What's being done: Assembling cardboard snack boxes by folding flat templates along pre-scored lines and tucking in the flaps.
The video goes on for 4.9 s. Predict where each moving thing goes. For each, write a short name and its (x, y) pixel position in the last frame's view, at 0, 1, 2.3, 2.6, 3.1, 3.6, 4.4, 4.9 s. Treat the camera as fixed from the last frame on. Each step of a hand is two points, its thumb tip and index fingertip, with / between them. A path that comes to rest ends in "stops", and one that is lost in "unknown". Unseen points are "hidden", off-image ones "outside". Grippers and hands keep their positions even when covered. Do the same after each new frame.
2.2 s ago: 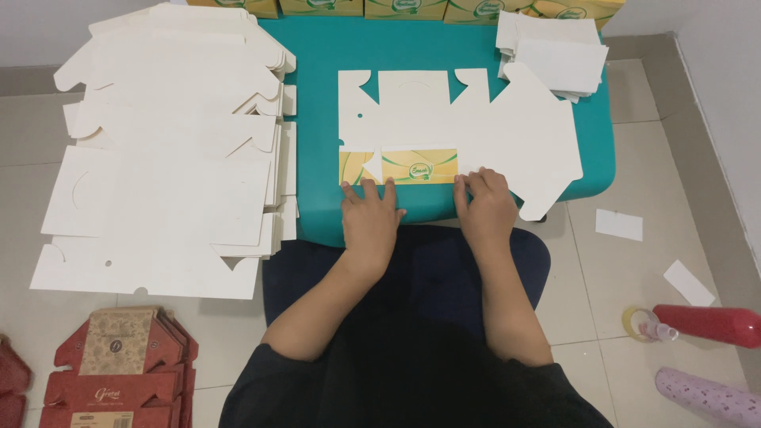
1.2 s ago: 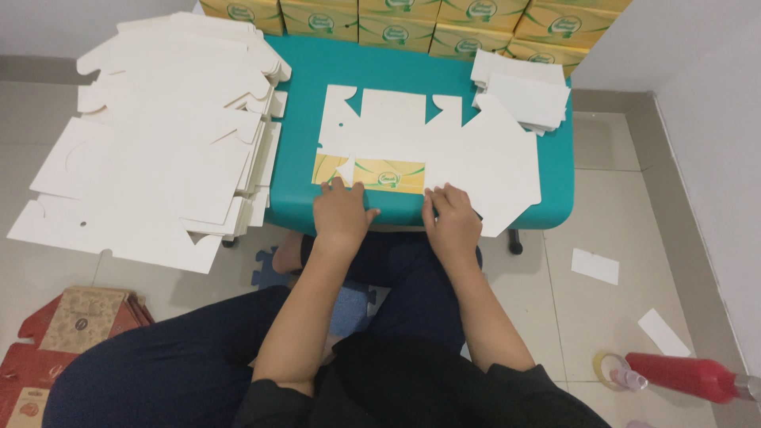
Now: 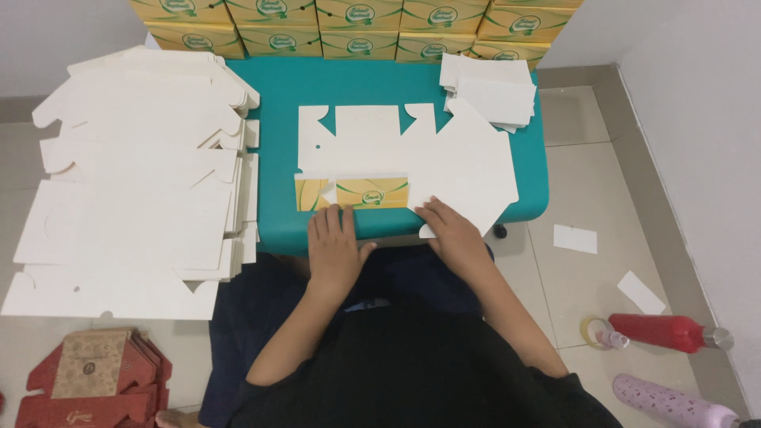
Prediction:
left hand: (374, 246)/(349, 211) (416, 230)/(411, 189) (416, 239)/(421, 193) (422, 241)/(424, 195) (435, 247)/(449, 195) stops
right hand: (438, 238)/(418, 209) (417, 218)/(418, 193) (466, 233)/(450, 201) (463, 197)/(483, 170) (461, 194)/(464, 179) (457, 202)/(457, 181) (474, 192)/(483, 175) (468, 156)/(484, 143)

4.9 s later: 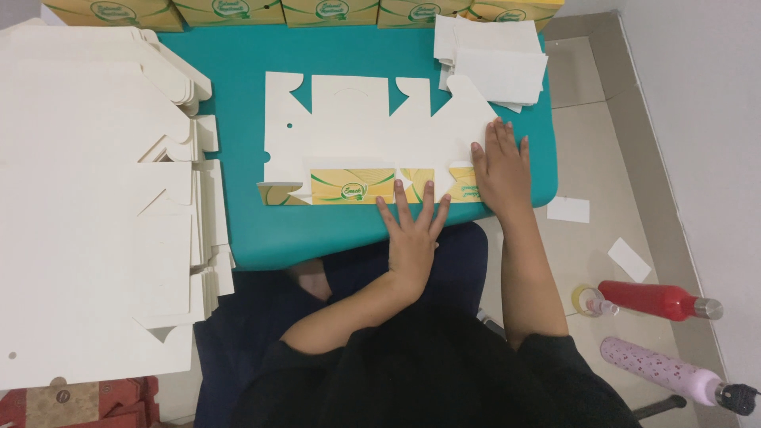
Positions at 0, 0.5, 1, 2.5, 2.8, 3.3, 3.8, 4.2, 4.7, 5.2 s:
white and yellow cardboard box template: (388, 141) (390, 142) (389, 156) (377, 179) (369, 171) (418, 179) (415, 172) stops
left hand: (433, 244)/(447, 195) (438, 243)/(449, 196) (430, 228)/(430, 219) (281, 200)/(258, 179) (300, 228)/(266, 192) (290, 214)/(287, 186) (345, 226)/(310, 194) (353, 233)/(315, 195) (350, 252)/(330, 194) (367, 251)/(352, 190)
right hand: (474, 146)/(490, 128) (467, 187)/(492, 155) (520, 198)/(524, 171) (328, 253)/(316, 244) (329, 248)/(316, 240) (353, 225)/(340, 220) (337, 199)/(328, 167) (339, 241)/(337, 209) (346, 251)/(339, 215) (371, 252)/(351, 215)

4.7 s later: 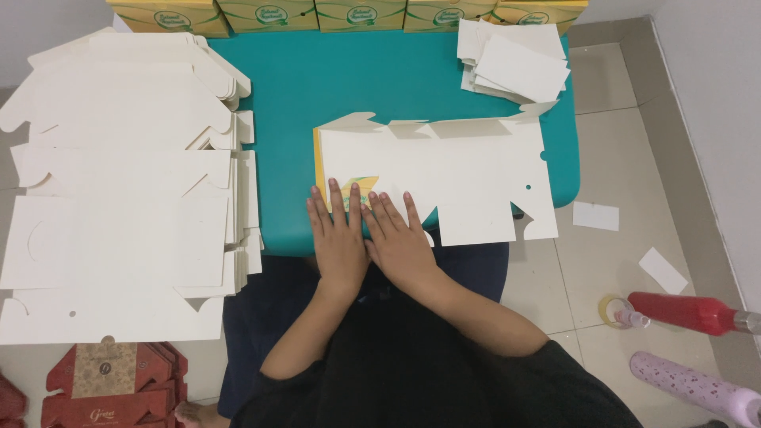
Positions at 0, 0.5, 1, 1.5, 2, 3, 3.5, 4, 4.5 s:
left hand: (369, 245)/(353, 187) (386, 243)/(374, 183) (397, 248)/(389, 188) (395, 254)/(394, 191) (396, 254)/(394, 192) (432, 245)/(442, 194) (438, 247)/(447, 198) (439, 250)/(446, 199) (441, 253)/(449, 200)
right hand: (366, 241)/(361, 206) (390, 243)/(373, 206) (410, 202)/(432, 158) (387, 230)/(390, 203) (400, 239)/(412, 210) (462, 237)/(448, 209) (474, 193)/(488, 165) (460, 213)/(453, 198) (459, 208)/(451, 201)

